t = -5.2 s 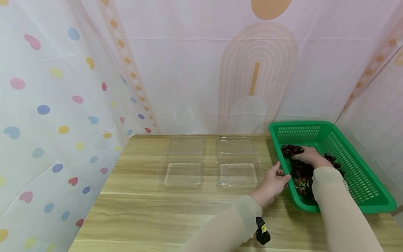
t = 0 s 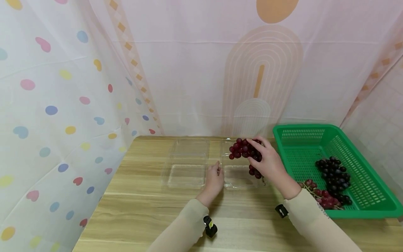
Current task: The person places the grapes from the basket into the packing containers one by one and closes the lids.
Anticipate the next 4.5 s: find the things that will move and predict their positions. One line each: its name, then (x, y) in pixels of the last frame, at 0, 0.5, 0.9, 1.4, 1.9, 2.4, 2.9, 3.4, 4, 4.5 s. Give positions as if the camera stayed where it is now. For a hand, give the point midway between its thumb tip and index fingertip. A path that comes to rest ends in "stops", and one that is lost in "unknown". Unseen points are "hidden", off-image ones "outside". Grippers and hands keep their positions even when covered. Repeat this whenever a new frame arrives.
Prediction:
dark red grape bunch: (247, 153) (242, 157) (240, 159) (237, 162) (236, 165) (237, 166) (237, 168) (239, 167) stops
right hand: (238, 149) (233, 154) (230, 155) (227, 158) (226, 160) (227, 161) (231, 162) (234, 162) (247, 186) (241, 179)

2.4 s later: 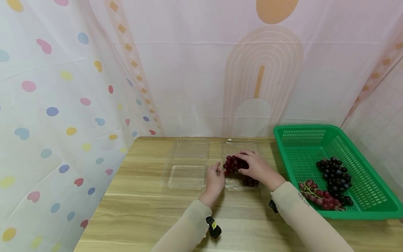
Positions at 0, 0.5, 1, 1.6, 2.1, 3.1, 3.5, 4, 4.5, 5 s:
right hand: (227, 162) (231, 163) (235, 163) (248, 187) (241, 180) (237, 181) (234, 181) (236, 184) (237, 162) (231, 164)

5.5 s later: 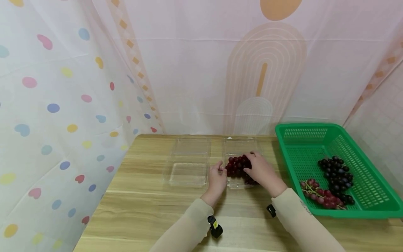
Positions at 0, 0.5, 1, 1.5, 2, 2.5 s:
right hand: (234, 161) (240, 166) (249, 146) (249, 143) (251, 142) (252, 137)

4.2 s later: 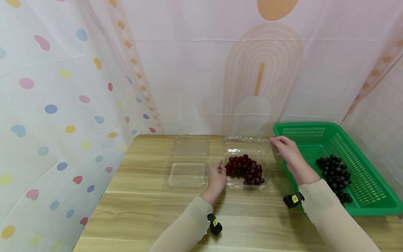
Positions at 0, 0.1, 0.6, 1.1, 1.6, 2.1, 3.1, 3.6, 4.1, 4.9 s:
right hand: (260, 140) (260, 141) (263, 152) (263, 163) (262, 175) (259, 181) (255, 180) (255, 180) (259, 177) (256, 159)

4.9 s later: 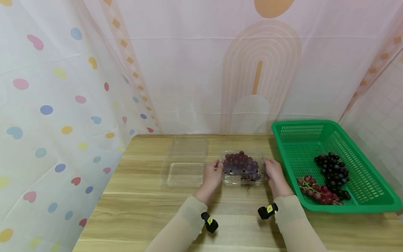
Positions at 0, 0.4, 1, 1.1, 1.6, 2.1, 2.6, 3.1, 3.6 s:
left hand: (211, 161) (210, 162) (214, 175) (215, 177) stops
right hand: (255, 158) (254, 158) (255, 157) (255, 157) (255, 157) (255, 157) (255, 156) (252, 151) (239, 151)

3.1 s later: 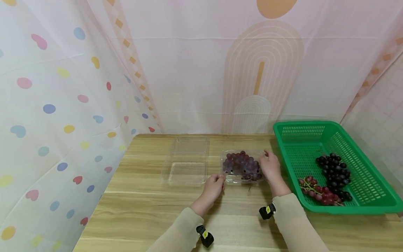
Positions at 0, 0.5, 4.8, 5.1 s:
black grape bunch: (334, 172) (334, 172) (327, 167) hidden
left hand: (215, 178) (215, 179) (280, 169) unknown
right hand: (253, 152) (240, 151) (311, 154) unknown

